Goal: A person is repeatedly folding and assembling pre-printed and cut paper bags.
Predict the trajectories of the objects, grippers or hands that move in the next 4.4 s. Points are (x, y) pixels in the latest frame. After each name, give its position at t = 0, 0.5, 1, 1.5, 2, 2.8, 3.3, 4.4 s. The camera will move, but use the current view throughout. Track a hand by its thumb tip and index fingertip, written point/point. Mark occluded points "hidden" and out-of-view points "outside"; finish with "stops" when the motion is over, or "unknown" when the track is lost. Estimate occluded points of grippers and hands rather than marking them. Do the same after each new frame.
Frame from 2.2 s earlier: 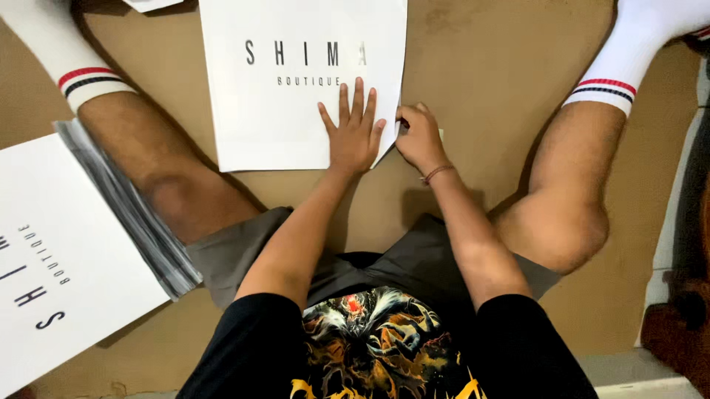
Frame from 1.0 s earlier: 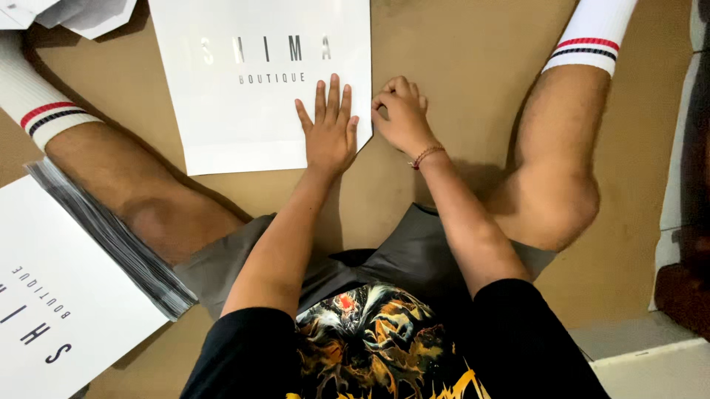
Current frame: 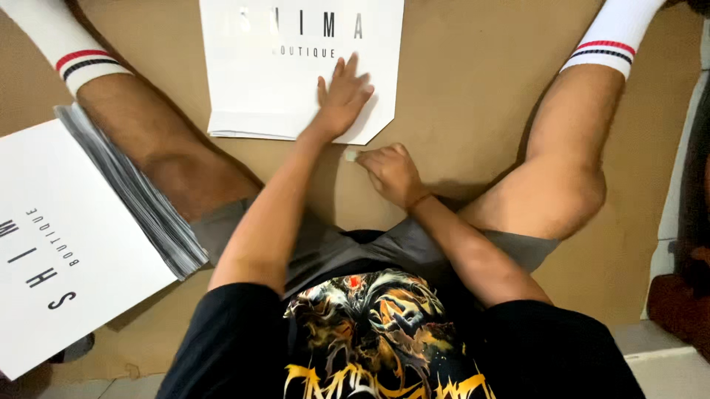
white SHIMA paper bag: (302, 50) (338, 49) (297, 67) (296, 70) (293, 60) (291, 59) (282, 71) (260, 74)
small pale creasing tool: (353, 155) (387, 158) (387, 158) (387, 158) (387, 158) (398, 113) (427, 120) (427, 120)
left hand: (368, 93)/(362, 71) (339, 147)/(343, 134) (364, 158)/(333, 88) (367, 140)/(331, 88) (358, 139)/(324, 88) (358, 136)/(321, 89) (361, 184)/(347, 152) (281, 190)/(282, 160)
right hand: (374, 167)/(358, 159) (353, 131)/(383, 112) (379, 150)/(376, 142) (367, 137)/(375, 133) (377, 152)/(380, 131) (402, 117)/(396, 110) (411, 101)/(423, 88) (347, 175)/(339, 166)

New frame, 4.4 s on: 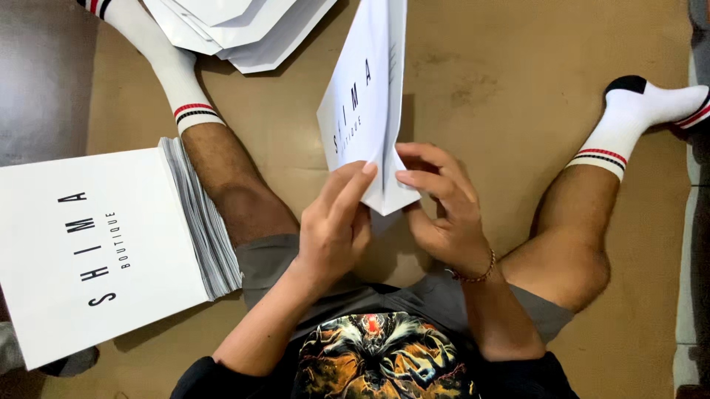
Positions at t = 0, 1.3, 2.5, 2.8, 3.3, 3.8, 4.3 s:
white SHIMA paper bag: (364, 111) (357, 116) (352, 130) (352, 130) (352, 127) (354, 127) (352, 132)
small pale creasing tool: (453, 191) (453, 191) (453, 191) (453, 191) (453, 191) (430, 169) (400, 217)
left hand: (352, 194)/(368, 163) (345, 208)/(354, 179) (400, 171)/(391, 152) (409, 177)/(409, 156) (407, 177)/(410, 157) (418, 193)/(406, 158) (408, 178)/(406, 156)
right hand: (403, 190)/(405, 173) (401, 195)/(390, 177) (410, 185)/(412, 180) (427, 193)/(423, 178) (415, 195)/(419, 187) (434, 173)/(434, 166) (403, 221)/(400, 220)

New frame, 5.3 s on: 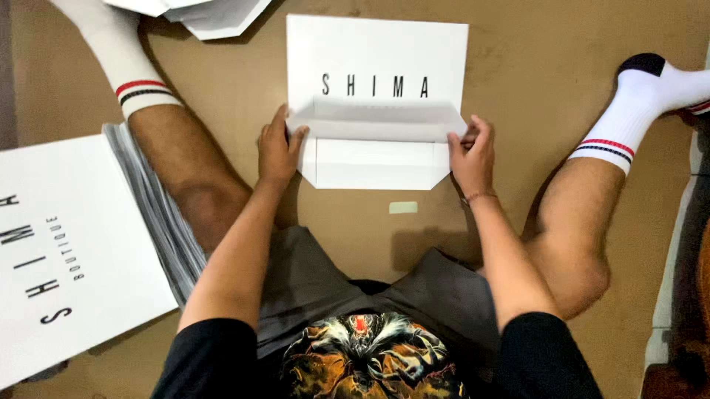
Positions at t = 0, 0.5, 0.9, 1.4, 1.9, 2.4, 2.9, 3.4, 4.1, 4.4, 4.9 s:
white SHIMA paper bag: (376, 102) (375, 91) (352, 108) (359, 107) (365, 114) (373, 116) (372, 117) (366, 104) (370, 85) (372, 84) (372, 89)
small pale creasing tool: (403, 207) (403, 207) (403, 207) (439, 144) (404, 126) (450, 138) (491, 150) stops
left hand: (304, 126)/(287, 104) (346, 116)/(319, 83) (338, 127)/(325, 121) (337, 129)/(324, 134) (338, 138)/(330, 146) (375, 171)/(345, 135) (315, 165)/(311, 139) (292, 146)/(298, 133) (311, 149)/(309, 123) (346, 153)/(311, 115) (303, 130)/(280, 113)
right hand: (452, 135)/(469, 120) (415, 123)/(450, 104) (418, 133)/(425, 109) (434, 152)/(434, 148) (408, 135)/(401, 132) (379, 203)/(369, 200) (455, 127)/(459, 100) (428, 186)/(423, 152) (389, 152)/(383, 139) (369, 151)/(385, 122) (448, 168)/(454, 143)

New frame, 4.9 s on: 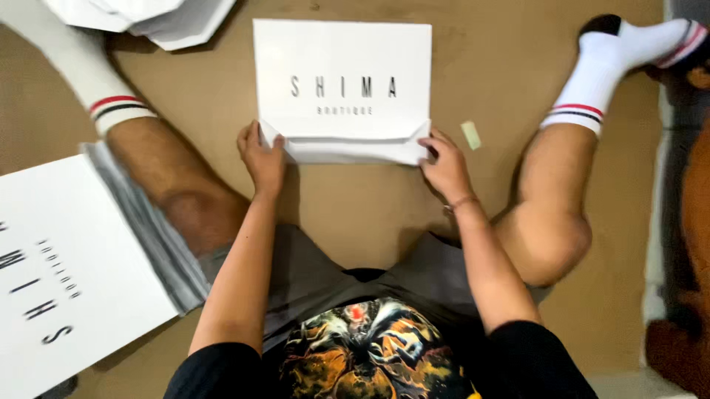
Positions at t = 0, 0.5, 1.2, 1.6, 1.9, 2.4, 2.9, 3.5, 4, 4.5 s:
white SHIMA paper bag: (343, 91) (265, 32) outside stops
white SHIMA paper bag: (64, 272) (64, 272) outside outside (249, 98) (316, 152) (300, 166) (300, 165) (302, 162) (297, 159)
small pale creasing tool: (472, 135) (472, 135) (472, 135) (472, 135) (472, 135) (472, 135) (472, 135) (472, 135) (383, 119) (401, 161)
left hand: (280, 134)/(255, 119) (140, 100)/(145, 85) outside outside (133, 204)/(138, 189) (359, 141)/(362, 119) (369, 143)/(381, 128) (375, 145)/(383, 130) (377, 148)/(378, 109) (374, 146)/(371, 138)
right hand: (420, 160)/(423, 137) (398, 83)/(413, 41) (307, 206)/(319, 209) (308, 191)/(307, 180) (365, 120)/(387, 113) (377, 159)/(386, 154) (391, 149)/(386, 137) (401, 156)/(396, 150) (393, 121)/(384, 118) (390, 165)/(395, 149)

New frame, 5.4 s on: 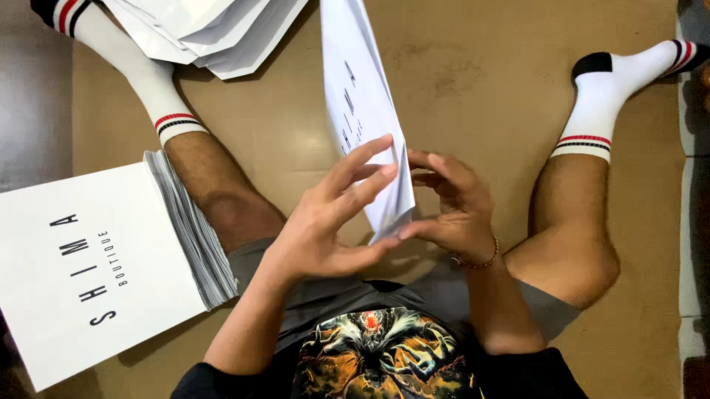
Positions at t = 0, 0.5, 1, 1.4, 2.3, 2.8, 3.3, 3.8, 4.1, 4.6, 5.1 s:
white SHIMA paper bag: (364, 111) (369, 122) (357, 138) (360, 139) (340, 123) (343, 127) (344, 129) (341, 130) (340, 132) (367, 132) (333, 139)
small pale creasing tool: hidden hidden (442, 175) (442, 175) (442, 175) (442, 175) (419, 143) (406, 164) (372, 211) (407, 203) (407, 203)
left hand: (392, 228)/(393, 168) (307, 195)/(334, 184) (331, 229)/(335, 196) (347, 214)/(346, 205) (394, 170)/(393, 150) (402, 176)/(400, 154) (413, 188)/(400, 152) (402, 179)/(398, 150) (388, 171)/(386, 154) (364, 204)/(365, 198) (382, 213)/(365, 162)
right hand: (406, 239)/(438, 158) (441, 185)/(425, 181) (411, 215)/(389, 201) (393, 214)/(387, 206) (402, 179)/(404, 175) (407, 192)/(414, 182) (420, 155)/(414, 151) (420, 178)/(402, 169) (389, 223)/(379, 219) (377, 189)/(401, 180) (394, 207)/(396, 202)

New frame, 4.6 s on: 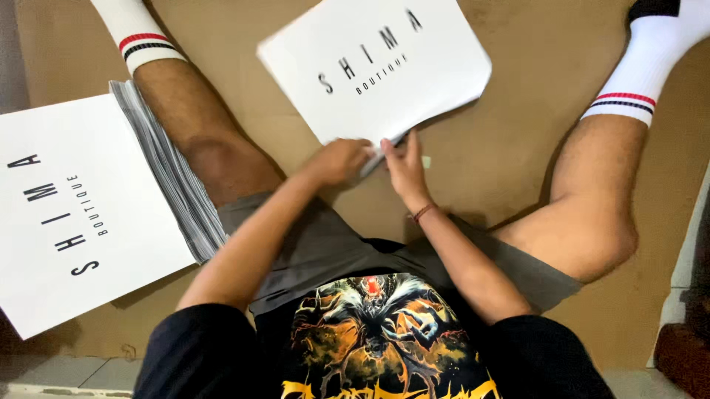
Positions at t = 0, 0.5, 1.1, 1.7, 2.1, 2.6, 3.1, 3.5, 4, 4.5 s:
white SHIMA paper bag: (375, 69) (336, 76) (334, 76) (333, 80) (335, 63) (333, 47) (396, 48) (380, 16) (382, 41) (396, 42)
small pale creasing tool: (426, 163) (426, 163) (426, 163) (395, 155) (460, 121) (460, 121) (460, 121) (460, 121) (460, 121) hidden
left hand: (367, 154)/(368, 147) (387, 166)/(371, 105) (394, 144)/(368, 100) (388, 148)/(367, 101) (381, 143)/(368, 106) (409, 160)/(403, 118) (367, 148)/(387, 112) (302, 121)/(326, 106) (348, 147)/(340, 107) (367, 133)/(371, 113)
right hand: (383, 139)/(410, 129) (401, 160)/(402, 153) (391, 147)/(400, 142) (399, 158)/(402, 165) (416, 142)/(416, 134) (450, 110)/(458, 96) (423, 140)/(443, 127) (450, 128)/(425, 116) (445, 128)/(447, 116) (426, 132)/(419, 117)

